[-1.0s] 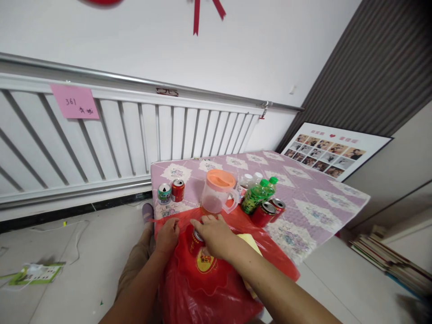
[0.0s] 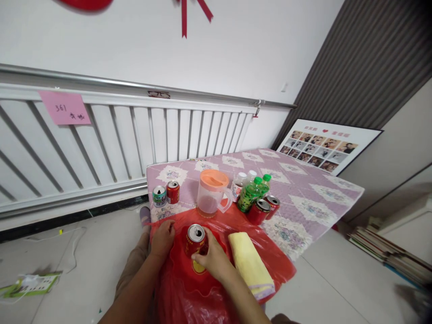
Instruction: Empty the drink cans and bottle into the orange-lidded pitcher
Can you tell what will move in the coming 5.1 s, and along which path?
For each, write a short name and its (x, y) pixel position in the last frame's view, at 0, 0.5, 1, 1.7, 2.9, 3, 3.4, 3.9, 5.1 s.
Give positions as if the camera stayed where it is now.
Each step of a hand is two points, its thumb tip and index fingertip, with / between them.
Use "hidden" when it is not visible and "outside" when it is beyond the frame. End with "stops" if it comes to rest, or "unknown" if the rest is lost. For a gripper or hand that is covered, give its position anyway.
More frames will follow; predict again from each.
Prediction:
right hand: (195, 256)/(200, 225) (190, 256)/(196, 228) (191, 257)/(193, 230) (195, 253)/(202, 221) (231, 241)/(230, 232) (233, 238)/(233, 228) (247, 238)/(251, 232) (245, 243)/(249, 234) (244, 243)/(242, 229)

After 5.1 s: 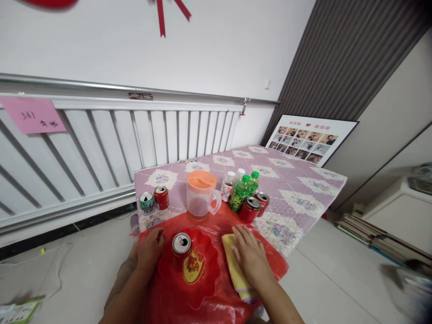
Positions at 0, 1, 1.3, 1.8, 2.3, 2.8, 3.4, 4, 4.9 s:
red drink can with gold lettering: (182, 248) (182, 248) (182, 248) (182, 248) (182, 248) (183, 249) (184, 246) (177, 246) (169, 241)
left hand: (161, 235)/(165, 231) (162, 235)/(165, 231) (162, 235)/(166, 231) (161, 234)/(164, 230) (148, 229)/(149, 224) (178, 265)/(176, 232) (181, 260)/(180, 234) (179, 259)/(173, 234) (173, 253)/(164, 230)
right hand: (234, 244)/(233, 229) (223, 257)/(227, 236) (224, 257)/(227, 236) (223, 256)/(227, 236) (223, 256)/(226, 236) (222, 255)/(226, 235) (223, 254)/(226, 235) (223, 259)/(223, 243) (209, 270)/(211, 262)

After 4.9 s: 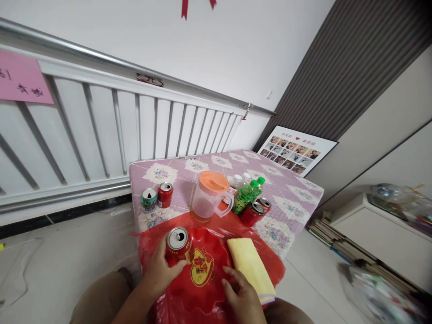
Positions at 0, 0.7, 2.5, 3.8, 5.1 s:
red drink can with gold lettering: (178, 245) (184, 241) (197, 245) (197, 243) (196, 241)
clear pitcher with orange lid: (209, 195) (209, 195) (212, 191) (248, 234) (245, 232)
left hand: (182, 258)/(171, 232) (182, 251)/(177, 229) (198, 256)/(193, 233) stops
right hand: (222, 277)/(221, 268) (221, 281)/(218, 268) (238, 184)/(231, 197) (265, 206)/(269, 220) (241, 210)/(255, 220)

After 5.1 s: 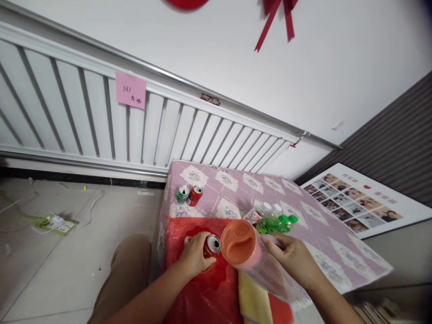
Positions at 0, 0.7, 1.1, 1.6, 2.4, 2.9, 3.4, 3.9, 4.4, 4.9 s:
right hand: (262, 237)/(273, 252) (258, 234)/(268, 248) (257, 234)/(270, 248) (255, 233)/(267, 247) (255, 232)/(267, 247) (254, 232)/(266, 246) (254, 232)/(266, 246) (254, 233)/(267, 247) (253, 232)/(263, 246) (254, 233)/(267, 247)

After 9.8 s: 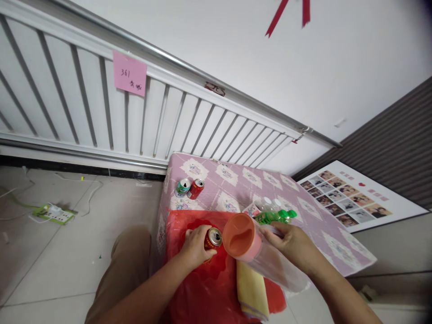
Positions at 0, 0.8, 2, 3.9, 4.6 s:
clear pitcher with orange lid: (261, 251) (262, 251) (261, 250) (242, 206) (233, 204)
right hand: (260, 227)/(267, 240) (260, 226)/(269, 239) (258, 226)/(269, 240) (271, 209)/(262, 218) (268, 244)/(265, 238)

